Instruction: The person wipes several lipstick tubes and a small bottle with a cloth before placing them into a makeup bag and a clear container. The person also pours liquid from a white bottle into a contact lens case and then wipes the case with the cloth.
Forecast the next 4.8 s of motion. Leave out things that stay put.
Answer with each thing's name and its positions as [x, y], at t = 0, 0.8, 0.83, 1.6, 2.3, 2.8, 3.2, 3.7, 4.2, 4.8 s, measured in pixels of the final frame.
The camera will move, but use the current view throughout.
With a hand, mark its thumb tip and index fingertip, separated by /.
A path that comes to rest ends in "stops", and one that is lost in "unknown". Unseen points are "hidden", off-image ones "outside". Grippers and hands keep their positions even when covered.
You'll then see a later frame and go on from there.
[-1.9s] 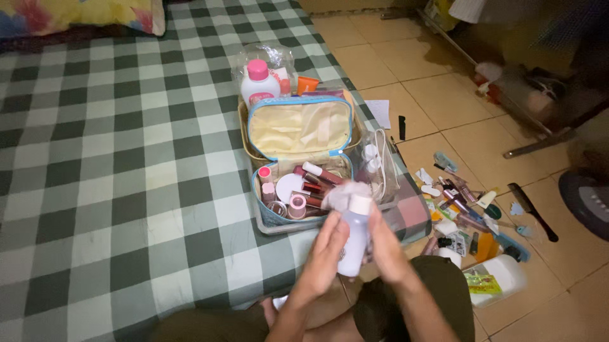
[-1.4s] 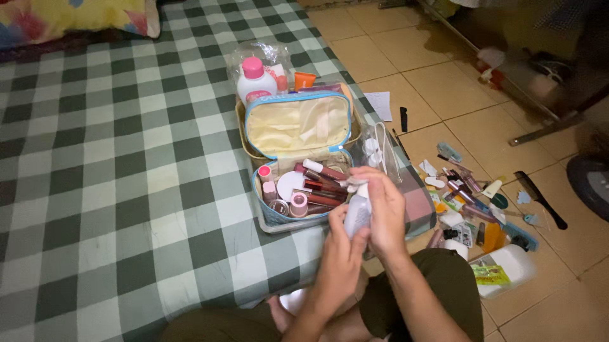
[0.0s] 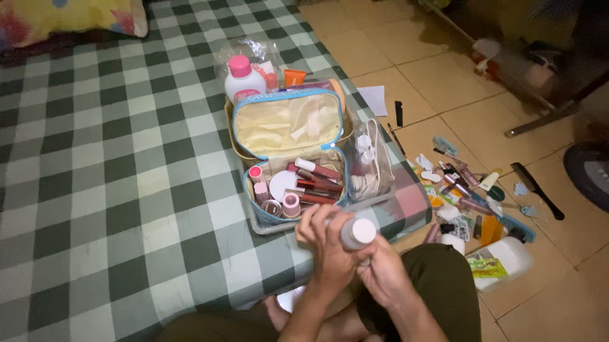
small clear bottle with cream cap: [356, 236] [361, 199] [370, 201] [390, 129] [360, 146] hidden hidden hidden [356, 148] [356, 148]
crumpled white cloth: [365, 260] [402, 227] [408, 229] [417, 149] hidden hidden hidden hidden hidden [399, 132]
left hand: [375, 244]/[343, 212] [370, 215]/[338, 191] [374, 216]/[344, 191] [357, 149]/[346, 140] [346, 146]/[345, 133] [341, 147]/[333, 139] [342, 152]/[346, 151] [349, 154]/[355, 148] [348, 158]/[355, 154] [386, 169]/[380, 159]
right hand: [364, 238]/[352, 225] [408, 219]/[399, 210] [407, 219]/[401, 201] [404, 132]/[413, 116] [374, 147]/[363, 129] [357, 153]/[359, 125] [366, 141]/[365, 141] [365, 145]/[361, 140] [362, 143]/[361, 137] [382, 139]/[393, 129]

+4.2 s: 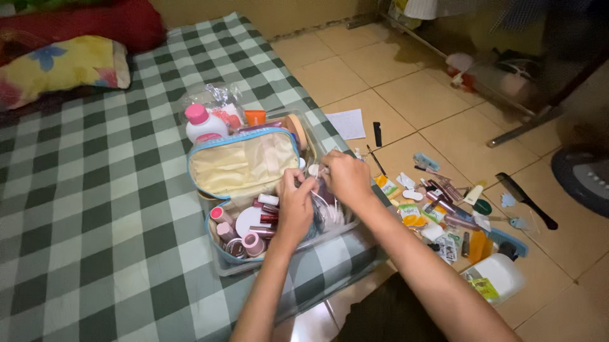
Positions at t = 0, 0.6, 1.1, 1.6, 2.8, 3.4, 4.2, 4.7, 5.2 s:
crumpled white cloth: hidden [352, 164] [459, 222] [455, 267] [490, 234] [466, 241] [441, 267] [468, 275] [468, 275]
white contact lens case: hidden hidden hidden hidden [444, 232] [416, 229] [425, 245] [372, 269] [311, 286]
pink lens case cap: hidden hidden hidden hidden [450, 225] [422, 220] [434, 240] [382, 268] [320, 285]
pink lens case cap: hidden hidden hidden hidden [438, 238] [410, 237] [416, 248] [362, 268] [303, 285]
left hand: [308, 193]/[314, 189] [342, 203]/[335, 194] [436, 233]/[432, 229] [411, 204]/[413, 196] [436, 227]/[446, 227] [405, 216]/[423, 223] [412, 230]/[425, 241] [368, 281]/[371, 262] [307, 292]/[312, 276]
right hand: [324, 176]/[323, 169] [340, 172]/[349, 161] [476, 213]/[469, 204] [465, 252]/[465, 249] [502, 235]/[510, 219] [483, 244]/[490, 231] [440, 250]/[443, 221] [377, 277]/[390, 267] [316, 312]/[314, 274]

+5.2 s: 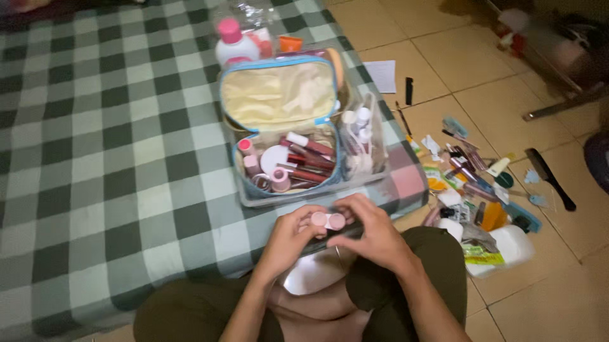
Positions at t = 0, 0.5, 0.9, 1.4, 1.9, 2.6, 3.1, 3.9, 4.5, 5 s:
white contact lens case: [327, 221] [285, 221] [295, 218] [291, 219] [174, 250] [178, 249] [162, 253] [152, 259] [125, 271] [128, 258]
pink lens case cap: [336, 221] [320, 214] [329, 212] [338, 209] [267, 225] hidden hidden hidden hidden hidden
pink lens case cap: [319, 219] [305, 214] [310, 214] [303, 216] [221, 231] [252, 219] [245, 223] [245, 227] [233, 229] [246, 228]
left hand: [321, 227]/[327, 213] [308, 223]/[312, 205] [313, 223]/[316, 203] [307, 226]/[305, 204] [225, 240]/[221, 218] [247, 241]/[238, 218] [237, 243]/[238, 226] [221, 243]/[223, 220] [223, 243]/[222, 224] [216, 233]/[212, 215]
right hand: [331, 245]/[332, 209] [320, 226]/[324, 172] [337, 218]/[339, 170] [344, 216]/[339, 197] [265, 233]/[267, 220] [254, 231]/[246, 213] [245, 234]/[243, 215] [247, 240]/[223, 196] [241, 247]/[211, 197] [248, 233]/[254, 187]

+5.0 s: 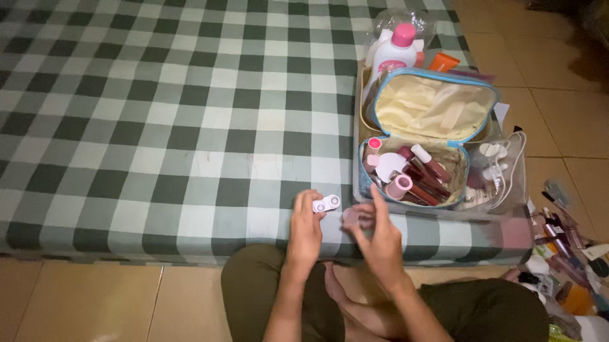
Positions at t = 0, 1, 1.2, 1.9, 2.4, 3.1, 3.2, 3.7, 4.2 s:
white contact lens case: [326, 203] [456, 150] stops
white solution bottle with teal label: hidden hidden hidden [466, 123] [462, 132] [486, 175] [463, 193] [406, 220] [380, 217]
blue makeup bag: [422, 142] [427, 146] [431, 140] [430, 147] [432, 146] [435, 162] stops
left hand: [316, 210]/[320, 194] [368, 134]/[364, 106] [415, 102]/[402, 63] [417, 150]/[407, 127] [419, 126]/[415, 96] [483, 205]/[459, 157] [462, 219]/[436, 185] [404, 232]/[398, 212] [371, 231]/[372, 201]
right hand: [348, 222]/[374, 183] [417, 184]/[422, 179] [466, 140]/[474, 117] [499, 94]/[496, 86] [449, 141]/[465, 135] [506, 173]/[497, 157] [491, 183]/[478, 164] [432, 216]/[422, 193] [395, 215]/[402, 206]

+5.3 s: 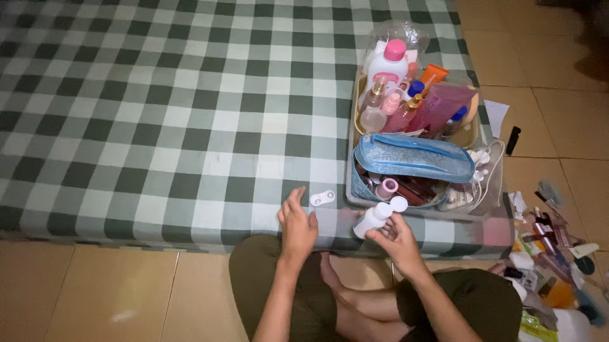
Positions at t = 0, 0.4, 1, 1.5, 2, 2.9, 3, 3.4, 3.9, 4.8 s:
white contact lens case: [323, 198] [322, 199] [358, 222] [365, 222] [368, 223] [367, 220] [369, 221] [368, 221] [367, 221] [305, 220]
white solution bottle with teal label: [375, 218] [377, 218] [399, 212] [405, 210] [406, 208] [402, 201] [394, 202] [385, 204] [385, 202] [311, 177]
left hand: [311, 216]/[299, 188] [319, 208]/[297, 181] [346, 233]/[326, 208] [353, 231]/[332, 205] [357, 232]/[334, 205] [357, 229]/[333, 203] [358, 229]/[333, 202] [356, 228]/[332, 201] [354, 228]/[329, 202] [294, 229]/[262, 211]
right hand: [369, 234]/[371, 212] [373, 233]/[377, 209] [409, 225]/[400, 194] [428, 216]/[410, 193] [432, 214]/[412, 191] [413, 213]/[402, 184] [408, 212]/[394, 183] [405, 209]/[386, 185] [402, 212]/[386, 184] [306, 185]/[312, 167]

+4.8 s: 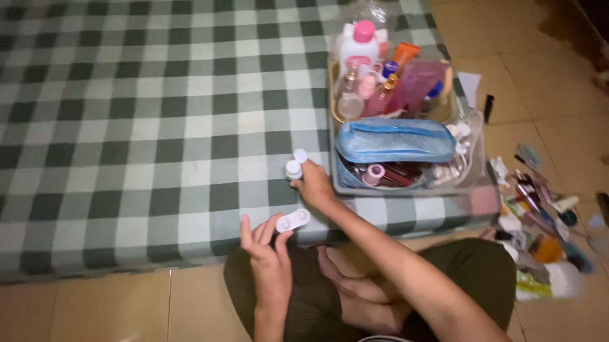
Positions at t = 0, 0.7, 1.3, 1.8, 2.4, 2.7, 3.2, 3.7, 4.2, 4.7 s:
crumpled white cloth: [529, 268] [529, 268] [532, 263] [519, 255] [469, 246] [459, 243] [445, 244] [472, 230] [459, 228] [471, 253]
white contact lens case: [293, 220] [362, 216] [497, 230] [508, 225] [480, 225] [475, 230] [473, 229] [461, 228] [460, 239] [459, 241]
left hand: [284, 230]/[248, 217] [343, 224]/[318, 201] [473, 233]/[467, 202] [485, 234]/[475, 197] [465, 238]/[448, 198] [460, 244]/[451, 200] [458, 251]/[454, 203] [450, 239]/[427, 189] [450, 246]/[420, 191] [452, 248]/[418, 188]
right hand: [292, 182]/[295, 163] [374, 205]/[364, 184] [536, 273]/[544, 261] [533, 258]/[535, 263] [482, 248]/[476, 235] [468, 243]/[459, 227] [456, 244]/[452, 234] [482, 233]/[474, 221] [469, 234]/[460, 225] [465, 261]/[458, 241]

